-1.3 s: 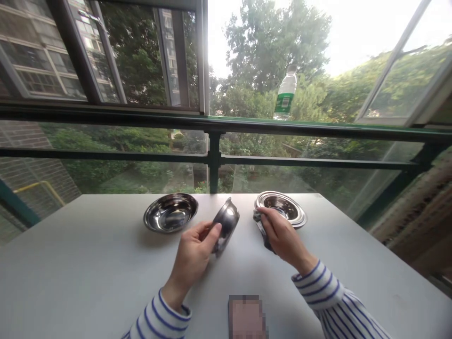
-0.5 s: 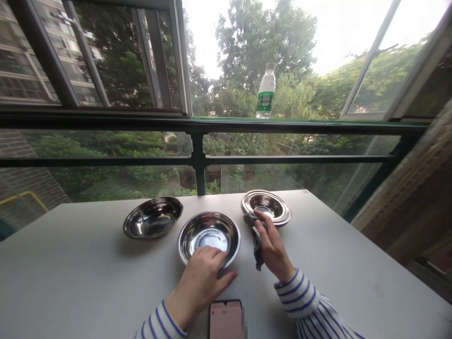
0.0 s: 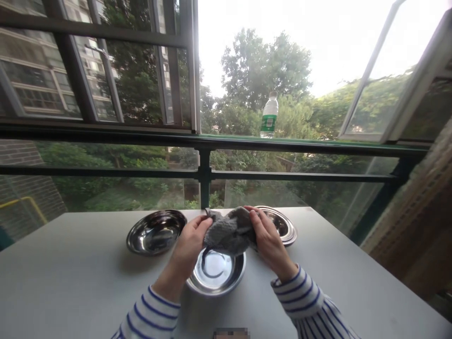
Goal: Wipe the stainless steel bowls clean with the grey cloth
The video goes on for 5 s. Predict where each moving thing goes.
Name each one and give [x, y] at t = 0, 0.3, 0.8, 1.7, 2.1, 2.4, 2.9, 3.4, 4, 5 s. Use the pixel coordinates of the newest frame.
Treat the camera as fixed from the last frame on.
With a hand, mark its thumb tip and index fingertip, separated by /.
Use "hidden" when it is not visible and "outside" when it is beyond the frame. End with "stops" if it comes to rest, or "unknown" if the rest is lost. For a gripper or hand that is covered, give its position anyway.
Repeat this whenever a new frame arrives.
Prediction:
grey cloth: [230, 232] [220, 228] [226, 238] [222, 239] [218, 237] [214, 242] [223, 233] [218, 233] [220, 229] [226, 227]
left hand: [215, 219]/[219, 216] [206, 214]/[206, 206] [196, 207]/[218, 217] [210, 219]/[197, 202] [202, 225]/[202, 225] [193, 214]/[198, 216] [206, 215]/[210, 221] [216, 228]/[219, 219] [221, 230]/[221, 224] [195, 211]/[190, 205]
right hand: [251, 211]/[241, 210] [241, 215]/[236, 211] [240, 215]/[236, 224] [236, 221]/[237, 207] [240, 228]/[234, 228] [245, 223]/[236, 221] [244, 218]/[246, 211] [237, 230]/[229, 215] [238, 231]/[222, 222] [238, 231]/[231, 222]

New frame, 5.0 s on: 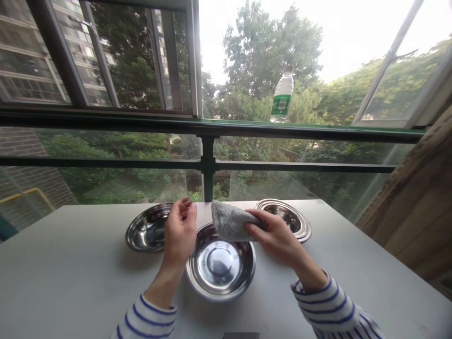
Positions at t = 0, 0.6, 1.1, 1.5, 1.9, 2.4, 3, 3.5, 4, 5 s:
stainless steel bowl: [220, 265] [220, 265] [219, 261] [221, 262] [219, 257] [221, 261] [214, 251] [216, 246] stops
grey cloth: [233, 222] [236, 232] [228, 231] [218, 231] [201, 247] [204, 258] [196, 256] [213, 279] [224, 269] [200, 276]
left hand: [199, 205]/[194, 198] [225, 223]/[222, 216] [194, 251]/[197, 248] [200, 256]/[202, 244] [198, 253]/[201, 242] [199, 255]/[203, 243] [193, 256]/[194, 241] [192, 255]/[190, 240] [197, 254]/[195, 240] [192, 254]/[189, 241]
right hand: [247, 226]/[239, 216] [246, 229]/[238, 216] [230, 236]/[223, 227] [218, 231]/[214, 224] [204, 254]/[192, 246] [205, 254]/[192, 249] [200, 264]/[190, 261] [217, 301]/[205, 304] [223, 287]/[208, 282] [218, 293]/[201, 281]

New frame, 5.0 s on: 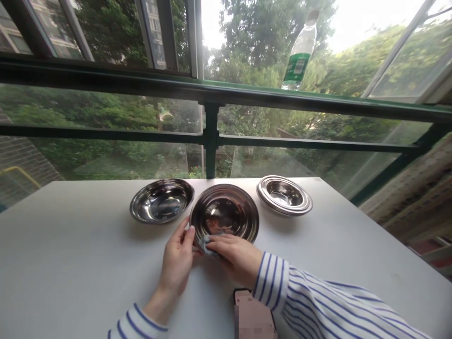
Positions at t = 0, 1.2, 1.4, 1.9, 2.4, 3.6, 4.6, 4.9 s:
stainless steel bowl: [225, 218] [231, 237] [227, 240] [225, 233] [226, 231] [232, 240] stops
grey cloth: [206, 245] [215, 217] [208, 221] [226, 212] [226, 210] [245, 230] [215, 229] [222, 207]
left hand: [198, 226]/[193, 214] [206, 230]/[207, 218] [203, 228]/[204, 218] [199, 226]/[202, 217] [201, 228]/[203, 218] [206, 230]/[209, 221] stops
right hand: [223, 258]/[207, 249] [218, 216]/[212, 214] [215, 222]/[216, 224] [224, 215]/[228, 215] [223, 215]/[227, 217] [247, 232]/[248, 237] [213, 219]/[212, 217] [221, 203]/[219, 198]

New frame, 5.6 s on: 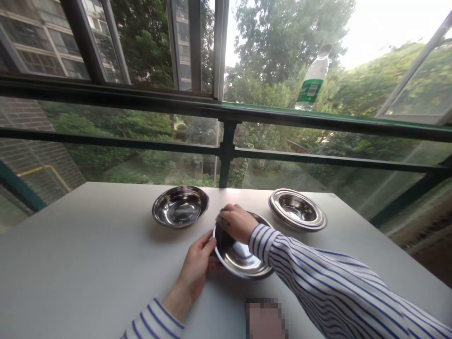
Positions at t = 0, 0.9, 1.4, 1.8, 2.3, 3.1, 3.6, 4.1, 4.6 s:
stainless steel bowl: [244, 247] [245, 238] [243, 235] [239, 237] [236, 234] [236, 238] [236, 240] [238, 240] [241, 243]
grey cloth: [222, 229] [216, 242] [229, 263] [239, 272] [260, 255] [266, 243] [262, 261] [270, 242] [268, 232]
left hand: [220, 238]/[221, 229] [213, 234]/[223, 233] [217, 240]/[217, 229] [213, 239]/[214, 228] [211, 238]/[212, 229] [210, 239]/[212, 229] [209, 240]/[210, 228] [213, 240]/[215, 230] [217, 240]/[217, 230]
right hand: [224, 222]/[218, 220] [220, 251]/[210, 246] [231, 271]/[219, 267] [242, 280]/[233, 282] [255, 274]/[246, 273] [274, 259]/[256, 253] [275, 270]/[255, 264] [280, 255]/[262, 249] [278, 243]/[264, 239]

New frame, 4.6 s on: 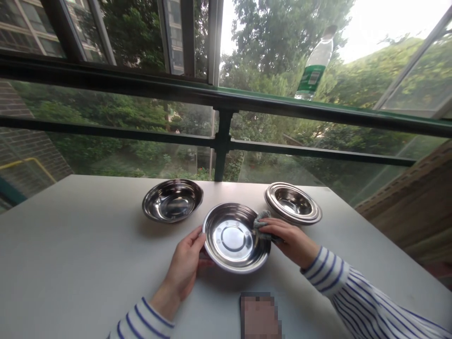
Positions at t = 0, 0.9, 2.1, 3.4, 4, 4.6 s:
stainless steel bowl: [236, 238] [236, 240] [237, 231] [245, 222] [250, 227] [250, 227]
grey cloth: [263, 227] [219, 198] [290, 257] [291, 273] stops
left hand: [211, 235]/[212, 224] [211, 231]/[214, 225] [207, 229]/[211, 227] [216, 227]/[220, 222] [207, 206]/[205, 206] [263, 189]/[258, 197]
right hand: [273, 237]/[259, 234] [223, 207]/[208, 205] [302, 267]/[282, 248] [271, 232]/[260, 223] [303, 210]/[298, 215] [311, 203]/[309, 201]

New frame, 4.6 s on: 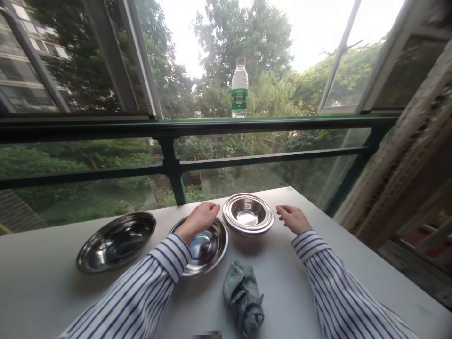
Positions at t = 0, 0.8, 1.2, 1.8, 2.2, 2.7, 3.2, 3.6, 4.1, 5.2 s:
stainless steel bowl: [201, 247] [201, 247] [201, 247] [201, 247] [201, 247] [201, 247] [201, 247] [201, 247] [198, 272] [202, 270]
stack of steel bowls: [248, 214] [248, 214] [249, 204] [221, 207] [200, 225] [203, 235] [202, 238] stops
left hand: [221, 206]/[220, 214] [228, 207]/[225, 205] [228, 199]/[225, 197] [201, 200]/[197, 211] [180, 214]/[179, 227] unknown
right hand: [274, 207]/[274, 205] [270, 208]/[268, 215] [272, 199]/[271, 206] [250, 199]/[248, 205] [230, 214]/[230, 222] [227, 222]/[227, 221] [227, 230]/[228, 229] [227, 223]/[229, 227] [222, 249]/[220, 221] [230, 235]/[228, 224]

